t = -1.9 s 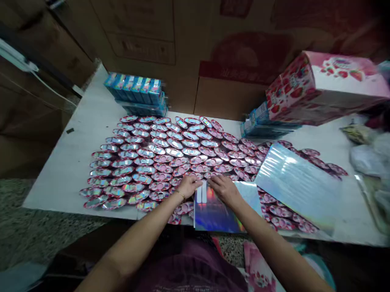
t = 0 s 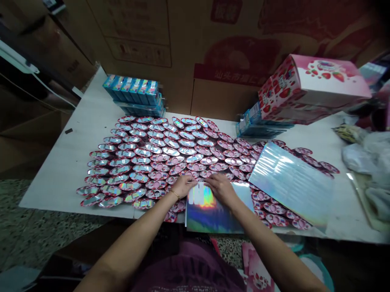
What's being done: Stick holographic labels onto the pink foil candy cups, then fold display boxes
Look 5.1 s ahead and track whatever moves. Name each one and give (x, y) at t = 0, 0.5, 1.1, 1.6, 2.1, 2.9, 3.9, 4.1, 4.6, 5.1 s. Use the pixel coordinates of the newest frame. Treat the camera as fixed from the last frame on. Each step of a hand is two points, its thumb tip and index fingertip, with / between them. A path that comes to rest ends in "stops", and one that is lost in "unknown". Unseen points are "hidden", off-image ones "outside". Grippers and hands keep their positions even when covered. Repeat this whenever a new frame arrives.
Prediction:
holographic label sheet: (220, 208) (216, 208) (214, 210) (214, 210) (216, 216) (221, 206) (215, 204) stops
holographic label strip: hidden (206, 190) (197, 166) (198, 167) (197, 166) (197, 166) hidden hidden hidden hidden
holographic label strip: hidden hidden hidden hidden hidden (211, 190) (193, 177) (188, 174) (174, 160) (192, 159)
left hand: (197, 183)/(196, 187) (194, 181)/(196, 182) (190, 167)/(189, 161) (188, 166)/(189, 161) (201, 194)/(197, 187) (202, 186)/(198, 188) (182, 177)/(186, 174) (180, 176)/(178, 171) (166, 163)/(164, 157) (178, 167)/(176, 163)
right hand: (207, 184)/(205, 180) (210, 186)/(208, 189) (206, 166)/(205, 167) (212, 166)/(211, 164) (205, 193)/(206, 187) (215, 189)/(211, 187) (201, 174)/(202, 176) (192, 172)/(194, 174) (181, 156)/(181, 159) (202, 155)/(201, 154)

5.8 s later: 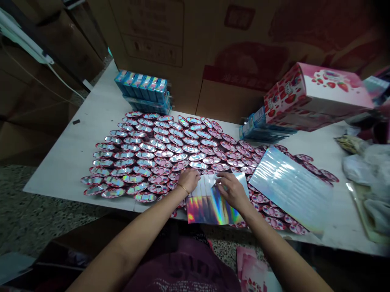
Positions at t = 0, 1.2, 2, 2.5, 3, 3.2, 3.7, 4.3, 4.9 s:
holographic label strip: (214, 184) (163, 154) hidden hidden hidden hidden hidden hidden hidden
holographic label strip: hidden hidden hidden (221, 185) (180, 168) (173, 172) (162, 166) (162, 162) (164, 163)
left hand: (200, 177)/(198, 180) (158, 152)/(158, 146) (202, 179)/(200, 180) (200, 178)/(199, 180) unknown
right hand: (218, 184)/(216, 183) (170, 153)/(171, 155) (220, 174)/(217, 170) (226, 183)/(223, 183) (187, 167)/(190, 172) (177, 170)/(179, 174) (169, 167)/(170, 171) (168, 164)/(169, 166) (170, 159)/(167, 153)

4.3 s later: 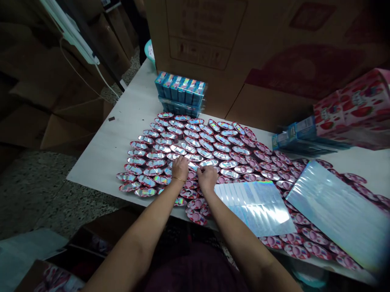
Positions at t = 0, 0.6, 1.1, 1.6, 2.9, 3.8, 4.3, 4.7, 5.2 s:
holographic label sheet: (252, 208) (252, 208) (251, 211) (251, 209) (255, 217) (253, 216) (253, 216) (253, 216) (256, 217)
holographic label strip: hidden hidden hidden hidden (260, 196) (191, 175) (194, 176) (195, 175) hidden
left hand: (189, 160)/(188, 162) (192, 162)/(192, 156) (222, 193)/(219, 179) (230, 190)/(230, 187) (224, 184)/(228, 180) (185, 172)/(185, 173) (183, 171)/(185, 165) (188, 172)/(192, 166) (246, 195)/(245, 184)
right hand: (200, 168)/(200, 170) (202, 164)/(199, 157) (264, 184)/(260, 174) (271, 193)/(264, 186) (272, 198)/(268, 201) (200, 176)/(199, 179) (206, 176)/(202, 172) (204, 175)/(198, 173) (289, 197)/(285, 188)

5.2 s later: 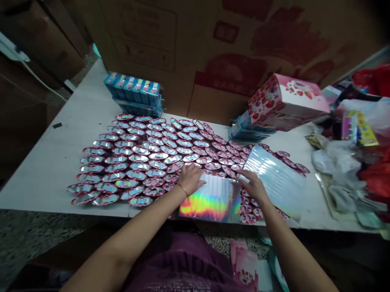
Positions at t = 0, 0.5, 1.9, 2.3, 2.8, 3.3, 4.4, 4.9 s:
holographic label strip: hidden hidden hidden hidden hidden hidden (215, 160) (201, 150)
left hand: (204, 182)/(203, 173) (213, 178)/(211, 179) (171, 170)/(167, 166) (170, 168)/(167, 164) (166, 169)/(163, 166) (209, 178)/(205, 173) (203, 154)/(205, 157) (195, 148)/(194, 145)
right hand: (235, 176)/(233, 170) (226, 185)/(221, 180) (183, 162)/(182, 165) (183, 162)/(182, 164) (185, 164)/(181, 162) (229, 169)/(225, 165) (224, 157)/(222, 159) (210, 151)/(207, 152)

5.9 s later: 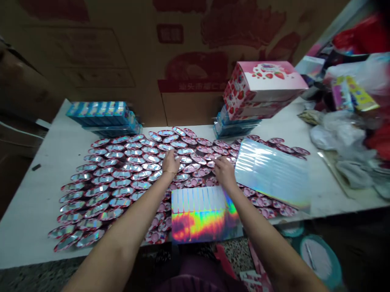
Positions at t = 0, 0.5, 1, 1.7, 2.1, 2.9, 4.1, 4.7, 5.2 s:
holographic label strip: hidden hidden hidden (215, 177) (202, 164) (214, 156) hidden hidden hidden
holographic label strip: hidden hidden hidden hidden hidden hidden (222, 166) (207, 149) (207, 150)
left hand: (183, 160)/(181, 156) (211, 190)/(209, 190) (212, 190)/(210, 190) (201, 171)/(206, 175) (197, 161)/(196, 165) (201, 161)/(199, 159) (211, 162)/(213, 165) (201, 147)/(200, 145) (199, 146)/(198, 143)
right hand: (213, 166)/(208, 163) (227, 195)/(220, 188) (226, 194)/(221, 189) (223, 173)/(223, 176) (210, 164)/(210, 165) (230, 164)/(225, 162) (231, 162)/(230, 166) (215, 149)/(213, 151) (220, 149)/(218, 147)

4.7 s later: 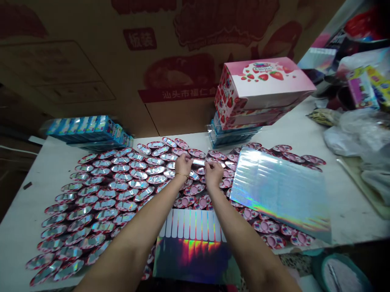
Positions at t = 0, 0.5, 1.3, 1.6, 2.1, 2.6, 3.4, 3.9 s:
holographic label sheet: (196, 244) (196, 244) (189, 249) (175, 270) outside outside outside (209, 269)
left hand: (193, 160)/(191, 158) (190, 159)/(189, 155) (149, 233)/(148, 216) (125, 277)/(133, 243) outside/(93, 274) outside outside (157, 252)/(168, 248)
right hand: (207, 162)/(206, 164) (213, 162)/(211, 160) (231, 242)/(230, 225) (224, 260)/(223, 231) (205, 288)/(210, 238) outside outside (227, 203)/(238, 204)

